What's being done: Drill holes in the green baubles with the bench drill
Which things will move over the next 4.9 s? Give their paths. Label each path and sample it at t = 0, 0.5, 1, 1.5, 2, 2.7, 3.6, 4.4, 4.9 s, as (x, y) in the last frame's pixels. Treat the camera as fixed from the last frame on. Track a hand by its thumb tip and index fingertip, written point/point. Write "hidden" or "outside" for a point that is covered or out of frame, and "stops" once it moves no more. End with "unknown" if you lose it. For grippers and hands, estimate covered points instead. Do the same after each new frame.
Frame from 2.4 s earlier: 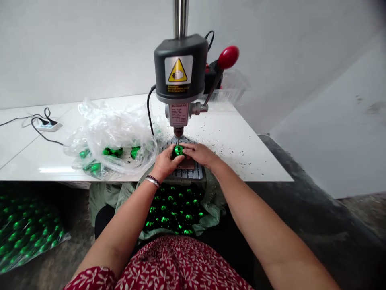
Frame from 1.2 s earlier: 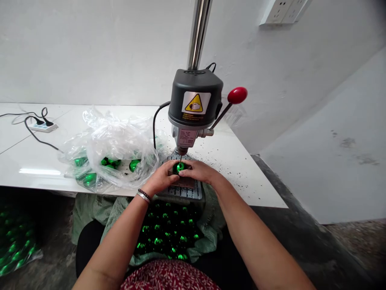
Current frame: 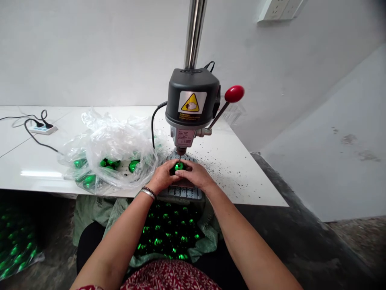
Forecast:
drill feed lever with red knob: (234, 93) (234, 93) (231, 104) (235, 131) (232, 145) (219, 168) (243, 109) (242, 108) (237, 108)
shiny green bauble: (134, 166) (134, 166) (134, 166) (134, 166) (134, 166) (134, 166) hidden (139, 177) (171, 165)
left hand: (179, 176)/(180, 161) (181, 176)/(178, 161) (182, 176)/(178, 162) (182, 176)/(178, 162) (182, 177)/(177, 163) (182, 177)/(177, 162) (133, 173)/(134, 166) (136, 181)/(143, 170) (175, 166)/(172, 163)
right hand: (176, 173)/(175, 161) (250, 104)/(232, 110) (226, 90)/(224, 102) (223, 120)/(227, 131) (223, 135)/(224, 142) (213, 156)/(217, 159) (228, 104)/(231, 103) (226, 103)/(231, 103) (222, 102)/(231, 103)

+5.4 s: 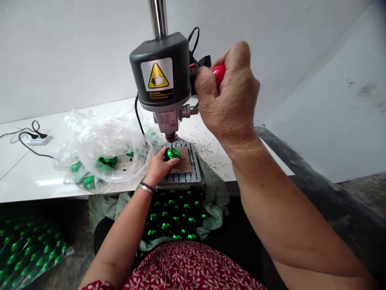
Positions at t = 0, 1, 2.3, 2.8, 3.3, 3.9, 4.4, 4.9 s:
drill feed lever with red knob: (217, 75) (216, 130) (223, 81) (221, 82) (220, 86) (222, 85) (219, 84) (218, 84)
shiny green bauble: hidden hidden hidden hidden hidden (131, 166) (164, 159) (160, 157)
left hand: (177, 159)/(171, 149) (180, 162)/(172, 149) (129, 157)/(131, 155) unknown
right hand: (199, 71)/(211, 69) (204, 122)/(207, 127) (205, 80)/(210, 81) (203, 81)/(214, 82) (201, 84)/(214, 84) (202, 84)/(214, 82) (203, 77)/(211, 83) (202, 78)/(214, 81)

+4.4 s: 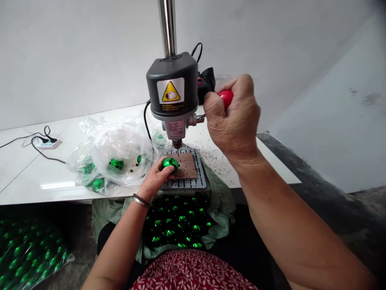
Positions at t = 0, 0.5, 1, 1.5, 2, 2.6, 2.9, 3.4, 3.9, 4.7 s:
drill feed lever with red knob: (225, 98) (224, 98) (223, 97) (222, 97) (225, 104) (226, 121) (225, 129) (221, 145) (226, 96) (227, 97)
shiny green bauble: (170, 165) (167, 163) (173, 160) (176, 159) (178, 160) (180, 162) (180, 162) (180, 162) (176, 166) hidden
left hand: (173, 167)/(171, 159) (170, 164)/(167, 156) (178, 163)/(176, 157) (181, 164)/(177, 155) unknown
right hand: (210, 92)/(217, 97) (209, 92)/(220, 96) (208, 94)/(221, 96) (207, 93)/(218, 95) (213, 98)/(221, 102) (214, 115)/(219, 120) (214, 121)/(218, 126) (208, 141)/(213, 141) (209, 90)/(219, 96) (209, 93)/(220, 95)

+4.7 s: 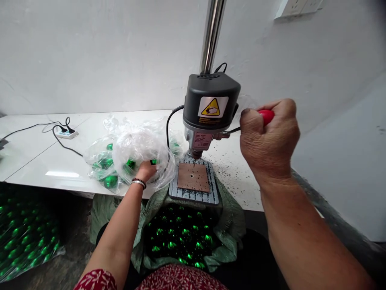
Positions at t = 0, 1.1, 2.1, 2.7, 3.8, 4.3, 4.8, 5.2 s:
drill feed lever with red knob: (265, 117) (264, 118) (265, 119) (264, 120) (265, 124) (265, 125) (265, 128) (262, 139)
shiny green bauble: (153, 163) (186, 170) (187, 168) (193, 170) stops
left hand: (158, 165)/(154, 160) (189, 177)/(186, 162) (192, 173)/(186, 163) (197, 178)/(192, 162) (197, 182)/(193, 160) (200, 174)/(190, 163) (199, 177)/(194, 166) (199, 177)/(194, 166)
right hand: (245, 111)/(258, 115) (250, 109)/(256, 114) (254, 112)/(263, 117) (248, 114)/(258, 118) (248, 117)/(256, 121) (250, 117)/(259, 122) (249, 121)/(256, 125) (246, 131)/(255, 135)

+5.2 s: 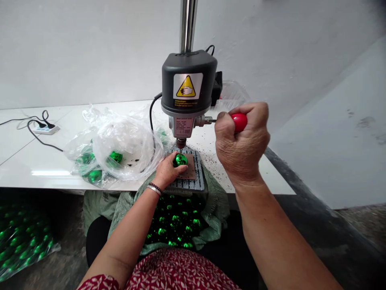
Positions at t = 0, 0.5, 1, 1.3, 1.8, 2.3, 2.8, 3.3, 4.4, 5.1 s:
drill feed lever with red knob: (238, 122) (235, 135) (224, 154) (241, 89) (240, 84) (242, 84) (242, 84) (242, 83) stops
shiny green bauble: (180, 161) (180, 161) (180, 161) (179, 160) (164, 185) hidden hidden hidden hidden hidden
shiny green bauble: (116, 157) (116, 157) (116, 157) (116, 157) (116, 157) (124, 157) (131, 157) (144, 175) (174, 159) (177, 156)
left hand: (186, 166)/(181, 156) (186, 166)/(180, 155) (186, 166)/(178, 154) (186, 167)/(180, 157) (163, 186)/(169, 176) (120, 158)/(125, 156) (133, 161)/(128, 155) (136, 173)/(141, 163) (179, 163)/(175, 152) (181, 159)/(178, 155)
right hand: (224, 114)/(233, 118) (221, 127)/(227, 131) (215, 143)/(221, 144) (223, 85)/(232, 97) (223, 82)/(235, 86) (225, 83)/(233, 87) (224, 79)/(235, 85) (225, 75)/(234, 84) (226, 71)/(240, 83) (226, 73)/(242, 82)

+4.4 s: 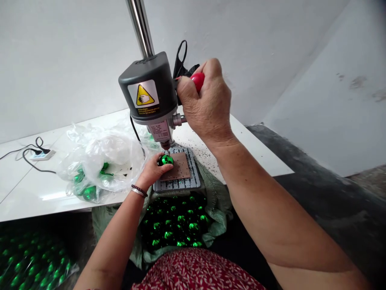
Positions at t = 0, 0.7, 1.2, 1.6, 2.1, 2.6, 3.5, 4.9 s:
drill feed lever with red knob: (197, 81) (197, 81) (197, 81) (198, 86) (205, 122) (203, 140) (200, 91) (199, 87)
left hand: (172, 165)/(167, 155) (172, 162)/(170, 157) (176, 169)/(172, 155) (177, 170)/(173, 155) (177, 170)/(172, 156) (177, 171)/(174, 159) (177, 173)/(173, 159) unknown
right hand: (181, 74)/(197, 82) (182, 76)/(198, 81) (181, 77)/(197, 84) (182, 83)/(196, 88) (191, 117)/(197, 122) (192, 133)/(195, 138) (187, 96)/(193, 100) (183, 88)/(194, 88)

